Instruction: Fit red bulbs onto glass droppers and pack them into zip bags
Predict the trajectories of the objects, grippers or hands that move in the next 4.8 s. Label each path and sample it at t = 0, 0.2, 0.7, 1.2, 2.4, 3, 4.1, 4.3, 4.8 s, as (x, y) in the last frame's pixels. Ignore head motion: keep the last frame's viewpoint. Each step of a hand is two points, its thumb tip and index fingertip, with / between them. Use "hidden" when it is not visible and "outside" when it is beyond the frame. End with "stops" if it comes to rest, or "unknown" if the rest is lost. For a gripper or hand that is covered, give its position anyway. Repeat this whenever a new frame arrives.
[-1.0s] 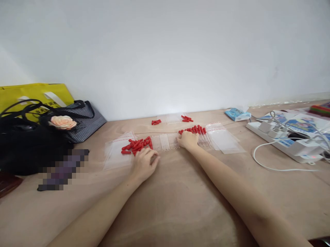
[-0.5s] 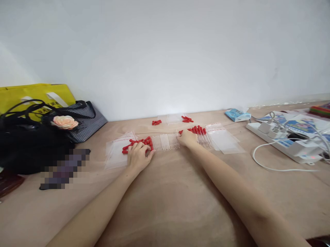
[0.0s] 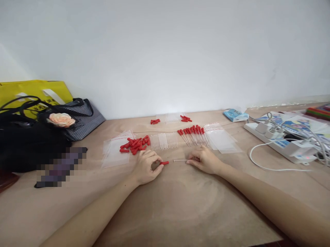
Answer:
glass dropper tube: (180, 161) (181, 160) (180, 158) (175, 158) (174, 165) (172, 164) hidden hidden hidden
left hand: (161, 164)/(161, 163) (164, 166)/(165, 160) (165, 161)/(165, 162) (167, 159)/(170, 159) (169, 167)/(169, 169) (168, 166)/(169, 166) (154, 155)/(151, 156) (145, 150)/(143, 149) (144, 149)/(143, 150)
right hand: (187, 162)/(191, 163) (185, 163)/(188, 161) (185, 157)/(186, 159) (181, 159)/(178, 161) (179, 166)/(177, 169) (177, 167)/(175, 167) (182, 136)/(184, 137) (176, 137)/(179, 139) (176, 137)/(177, 139)

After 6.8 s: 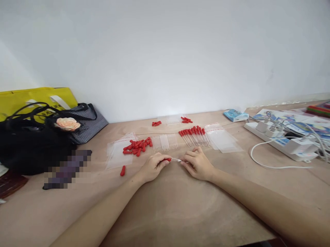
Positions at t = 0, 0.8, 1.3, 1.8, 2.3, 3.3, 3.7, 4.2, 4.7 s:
red rubber bulb: (167, 160) (168, 164) (169, 165) (167, 165) (185, 131) hidden hidden hidden hidden
glass dropper tube: (177, 160) (177, 163) (176, 164) (176, 164) (188, 136) hidden hidden hidden hidden
red rubber bulb: (123, 170) (123, 170) (123, 170) (123, 170) (137, 165) (156, 158) (157, 156) (165, 159) (163, 158)
glass dropper tube: hidden hidden hidden hidden hidden hidden (178, 140) (175, 159) (176, 159)
left hand: (168, 161)/(172, 159) (172, 164)/(172, 167) (173, 165)/(173, 167) (171, 167)/(170, 162) (127, 166)/(126, 164) (157, 159)/(157, 159) (157, 158)/(159, 156) (168, 162)/(169, 161) (169, 160)/(170, 159)
right hand: (183, 163)/(181, 163) (182, 163)/(179, 165) (179, 164)/(177, 166) (180, 164)/(180, 165) (187, 134)/(189, 135) (177, 139)/(178, 140) (180, 139)/(181, 140) (183, 161)/(177, 160) (183, 162)/(176, 161)

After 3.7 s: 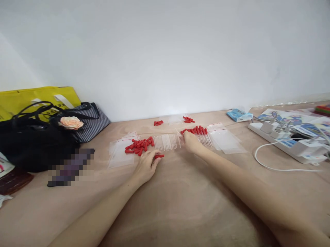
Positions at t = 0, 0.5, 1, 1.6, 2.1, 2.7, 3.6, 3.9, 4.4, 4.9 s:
red rubber bulb: (159, 156) (167, 160) (166, 159) (169, 165) (170, 167) (169, 163) (178, 145) (190, 131) hidden hidden
glass dropper tube: (180, 140) (177, 159) (178, 159) (178, 164) (177, 165) (177, 161) (185, 149) (194, 137) hidden hidden
left hand: (159, 158)/(161, 156) (170, 162)/(171, 161) (171, 161)/(172, 160) (173, 165)/(173, 167) (174, 167)/(173, 169) (172, 166)/(173, 165) (166, 161)/(167, 153) (166, 162)/(168, 160) (167, 162)/(168, 160) (148, 148)/(144, 148)
right hand: (182, 139)/(183, 140) (185, 161)/(179, 161) (185, 163)/(178, 161) (185, 165)/(179, 165) (182, 165)/(178, 167) (181, 163)/(177, 164) (190, 153)/(186, 151) (195, 137)/(194, 135) (185, 136)/(188, 139) (182, 138)/(184, 138)

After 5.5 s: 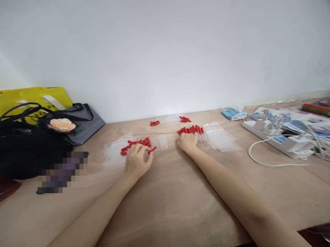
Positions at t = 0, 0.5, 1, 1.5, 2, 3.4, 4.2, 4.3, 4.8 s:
red rubber bulb: (153, 150) (164, 161) (166, 158) (167, 164) (168, 166) (192, 128) hidden hidden hidden
glass dropper tube: hidden (180, 144) (175, 158) (176, 163) (175, 165) hidden hidden hidden hidden
glass dropper tube: hidden hidden hidden hidden hidden hidden hidden (173, 137) (174, 157)
left hand: (151, 153)/(150, 153) (165, 161)/(168, 163) (166, 160)/(170, 160) (170, 163)/(171, 165) (172, 167)/(172, 169) (142, 153)/(137, 150) (159, 161)/(161, 161) (159, 162)/(160, 162) (165, 160)/(167, 158)
right hand: (180, 139)/(183, 140) (185, 145)/(185, 147) (182, 159)/(178, 160) (180, 164)/(179, 166) (179, 165)/(177, 169) (192, 134)/(192, 135) (172, 138)/(174, 140) (175, 137)/(176, 139) (182, 160)/(177, 158)

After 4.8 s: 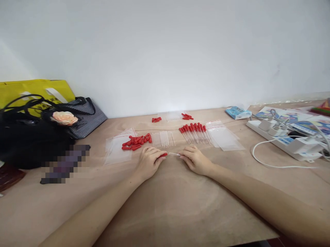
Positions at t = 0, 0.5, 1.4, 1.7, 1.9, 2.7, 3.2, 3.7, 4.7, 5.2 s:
red rubber bulb: (163, 155) (165, 155) (168, 163) (167, 164) (166, 161) (192, 127) hidden hidden hidden hidden
glass dropper tube: (175, 154) (176, 154) (175, 162) (174, 163) (173, 161) hidden hidden hidden hidden hidden
glass dropper tube: hidden hidden hidden hidden hidden hidden hidden hidden (183, 146) (179, 154)
left hand: (165, 157)/(167, 155) (167, 157)/(170, 155) (170, 164)/(170, 166) (171, 165)/(170, 167) (170, 163)/(170, 164) (162, 157)/(162, 153) (157, 150)/(157, 151) (136, 139)/(134, 141) (164, 162)/(164, 161) (164, 157)/(166, 159)
right hand: (182, 157)/(177, 156) (182, 159)/(176, 156) (181, 162)/(178, 164) (178, 163)/(176, 166) (177, 162)/(174, 163) (193, 133)/(194, 134) (177, 136)/(180, 138) (173, 136)/(175, 138) (189, 151)/(185, 150) (185, 157)/(182, 157)

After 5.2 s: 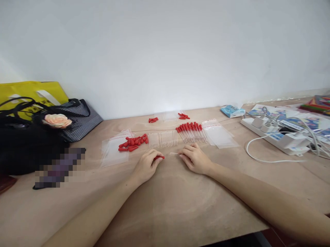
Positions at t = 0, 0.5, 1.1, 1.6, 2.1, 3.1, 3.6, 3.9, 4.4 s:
red rubber bulb: (160, 157) (163, 156) (162, 161) (165, 164) (164, 159) hidden hidden hidden hidden
glass dropper tube: (176, 154) (172, 156) (172, 161) (172, 162) (173, 159) hidden hidden hidden hidden
left hand: (162, 157)/(163, 159) (165, 157)/(165, 158) (167, 162)/(167, 165) (170, 164)/(169, 167) (165, 161)/(166, 157) (158, 158)/(158, 158) (142, 145)/(141, 145) (148, 141)/(144, 142) (151, 146)/(149, 147)
right hand: (182, 156)/(179, 156) (179, 160)/(175, 160) (178, 161)/(175, 163) (175, 163)/(174, 165) (178, 161)/(176, 160) (180, 133)/(181, 134) (174, 136)/(178, 139) (174, 136)/(177, 139) (183, 145)/(184, 147)

